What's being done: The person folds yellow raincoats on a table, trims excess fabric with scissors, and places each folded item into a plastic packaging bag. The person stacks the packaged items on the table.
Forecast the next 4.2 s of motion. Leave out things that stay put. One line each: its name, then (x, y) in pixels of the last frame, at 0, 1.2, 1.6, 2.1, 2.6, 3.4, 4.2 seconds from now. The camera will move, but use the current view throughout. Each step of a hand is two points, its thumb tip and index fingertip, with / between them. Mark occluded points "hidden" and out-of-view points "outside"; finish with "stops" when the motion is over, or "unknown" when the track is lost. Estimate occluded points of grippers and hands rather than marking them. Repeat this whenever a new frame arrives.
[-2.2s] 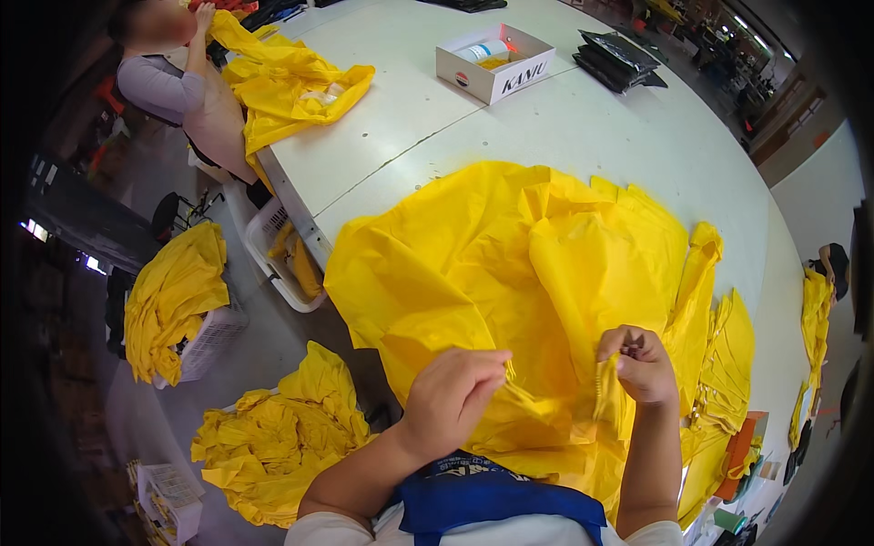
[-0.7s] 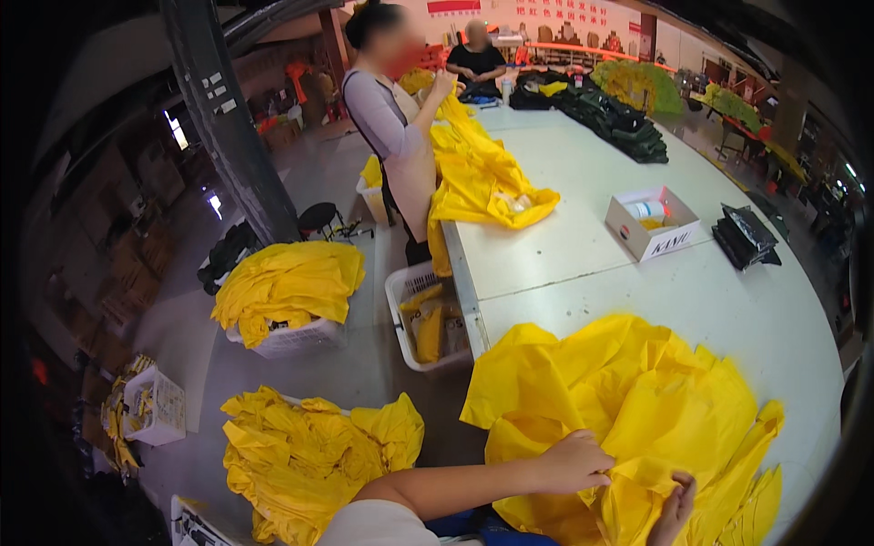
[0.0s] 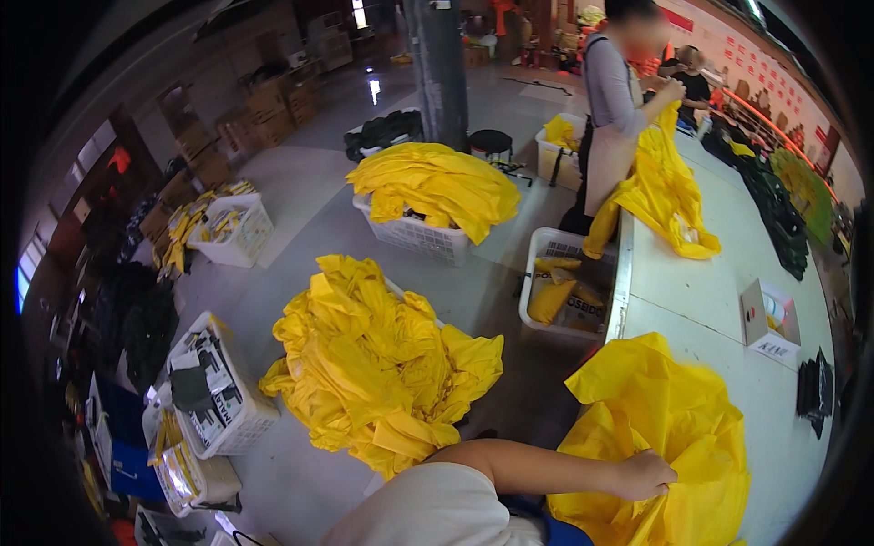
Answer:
yellow raincoat: (662, 444) outside (688, 518) (691, 520) (689, 545) (629, 519) (627, 540)
small metal thread snips: hidden hidden (669, 528) (659, 529) outside outside outside
left hand: (663, 490)/(662, 484) (757, 415)/(758, 427) (709, 476)/(726, 474) (680, 480)/(708, 489) (795, 403)/(812, 396) outside outside

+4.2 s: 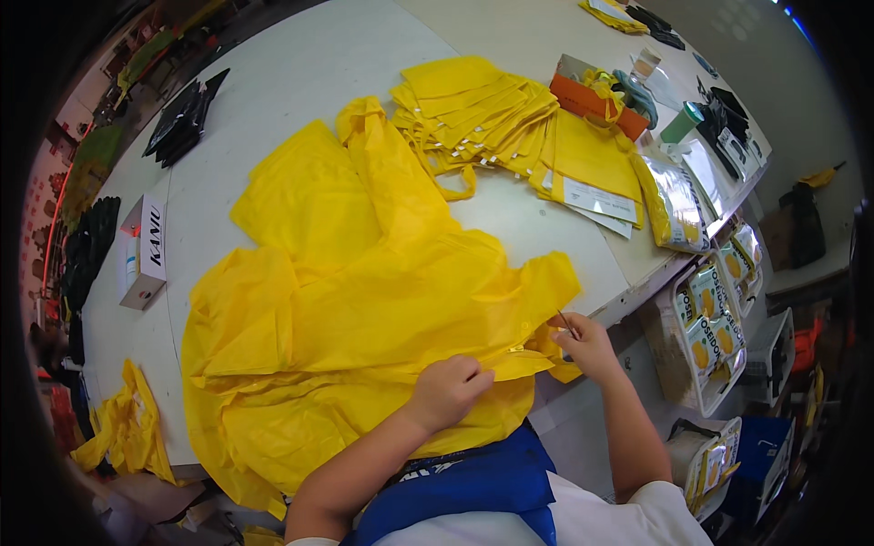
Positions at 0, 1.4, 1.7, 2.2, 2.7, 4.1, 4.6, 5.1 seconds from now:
yellow raincoat: (362, 341) (362, 330) (290, 361) (292, 365) (315, 345) (348, 326) (355, 333) (325, 348)
small metal thread snips: (567, 325) (543, 311) (513, 321) (436, 296) (471, 345) (554, 268) (591, 228) (546, 244)
left hand: (479, 384)/(489, 381) (508, 333)/(503, 302) (473, 350)/(478, 320) (422, 364)/(414, 356) (424, 381)/(419, 380) (421, 303)/(436, 280) (461, 325)/(453, 296) (415, 329)/(411, 329)
right hand: (555, 333)/(556, 323) (541, 320)/(544, 297) (499, 316)/(488, 290) (431, 306)/(431, 296) (478, 354)/(470, 331) (541, 288)/(527, 271) (582, 231)/(586, 230) (494, 285)/(496, 279)

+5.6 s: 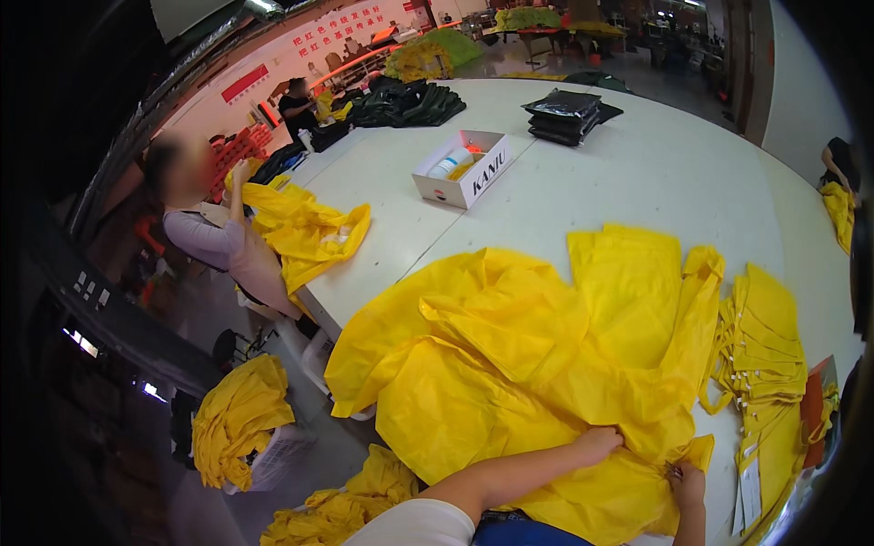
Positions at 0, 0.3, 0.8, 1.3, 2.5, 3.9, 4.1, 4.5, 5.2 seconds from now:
yellow raincoat: (526, 389) (525, 388) (522, 384) (523, 381) (537, 400) (545, 398) (537, 402) (530, 393) (529, 392)
small metal thread snips: (675, 471) (673, 469) (675, 467) (676, 472) hidden hidden (588, 444) (591, 431) (598, 429)
left hand: (615, 449)/(615, 446) (613, 448)/(612, 445) (609, 448)/(610, 445) (612, 449)/(611, 447) (636, 460)/(629, 463) (516, 412)/(520, 407) (499, 404)/(500, 397) (515, 397)/(516, 392) (524, 393)/(522, 387)
right hand: (671, 477)/(676, 474) (665, 477)/(671, 474) (665, 477)/(673, 474) (667, 481)/(675, 479) (659, 477)/(665, 484) (592, 450)/(594, 431) (589, 442)/(590, 429) (582, 434)/(588, 428) (585, 437)/(595, 432)

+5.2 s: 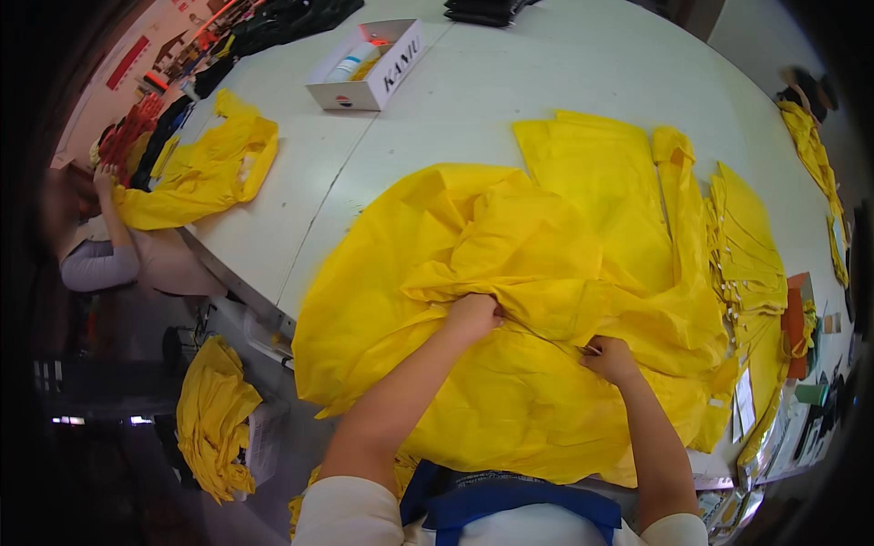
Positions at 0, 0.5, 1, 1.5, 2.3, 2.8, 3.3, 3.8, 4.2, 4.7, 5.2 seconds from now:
yellow raincoat: (505, 321) (496, 328) (481, 329) (483, 309) (486, 316) (455, 330) (489, 321) (505, 318) (526, 319) (527, 319) (536, 321)
small metal thread snips: (591, 351) (572, 366) (411, 326) (406, 345) (397, 378) (433, 368) (575, 326) (628, 334) (587, 389) (633, 375) (604, 393)
left hand: (500, 324)/(495, 315) (429, 265)/(417, 255) (383, 242)/(393, 245) (399, 285)/(382, 261) (382, 294)/(382, 292) (402, 363)/(391, 351) (358, 324)/(349, 314) (542, 346)/(549, 339) (551, 352)/(568, 346) (548, 349)/(565, 342) (548, 357)/(564, 346)
right hand: (580, 362)/(588, 354) (572, 374)/(573, 364) (418, 327)/(411, 312) (396, 336)/(398, 331) (408, 376)/(400, 368) (426, 363)/(420, 353) (561, 333)/(574, 318) (604, 337)/(609, 337) (594, 387)/(589, 362) (604, 372)/(607, 369) (604, 385)/(595, 371)

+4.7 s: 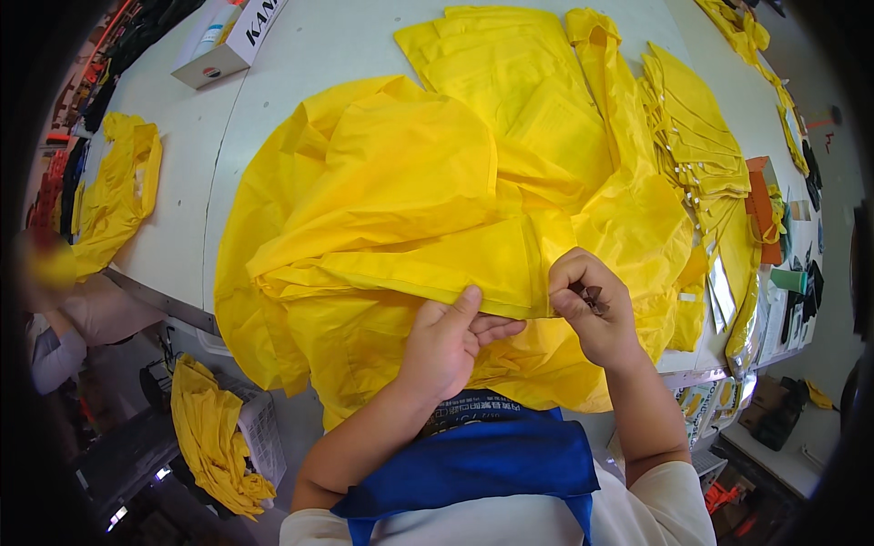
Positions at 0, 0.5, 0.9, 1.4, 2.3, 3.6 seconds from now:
small metal thread snips: (590, 298) (556, 325) (574, 308) (578, 316) (547, 317) (673, 194)
left hand: (471, 284)/(495, 268) (475, 295)/(494, 274) (477, 296)/(500, 277) (464, 291)/(489, 272) (482, 304)/(499, 283) (261, 225)/(246, 223)
right hand: (551, 299)/(554, 295) (555, 313)/(539, 301) (547, 323)/(548, 313) (575, 331)/(584, 305) (546, 329)/(557, 307) (663, 196)/(670, 206)

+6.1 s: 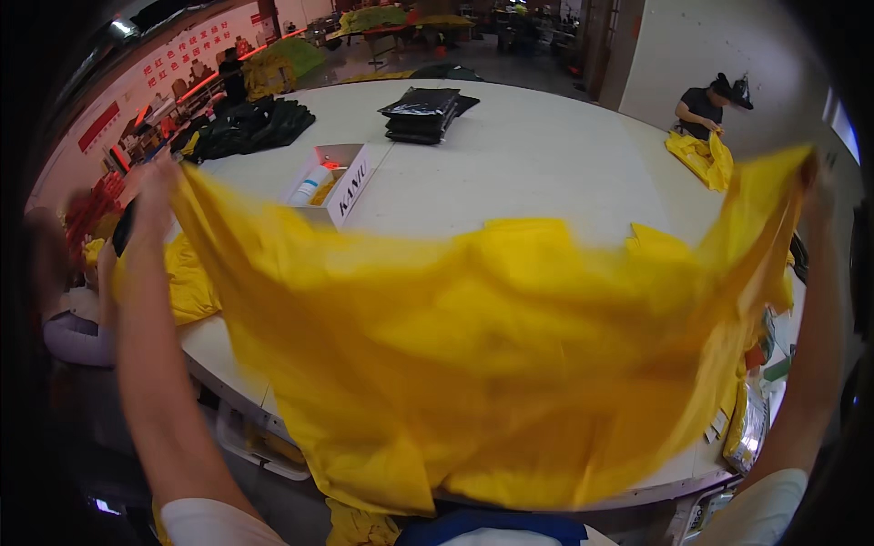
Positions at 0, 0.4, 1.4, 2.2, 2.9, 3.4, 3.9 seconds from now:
yellow raincoat: (492, 362) outside (486, 361) (490, 350) (491, 343) (478, 321) (492, 343)
left hand: (163, 177)/(163, 169) (86, 192)/(89, 180) (563, 490)/(583, 468) (570, 502)/(572, 486) (345, 244)/(322, 240) (343, 243)/(343, 240) (407, 342)/(415, 319)

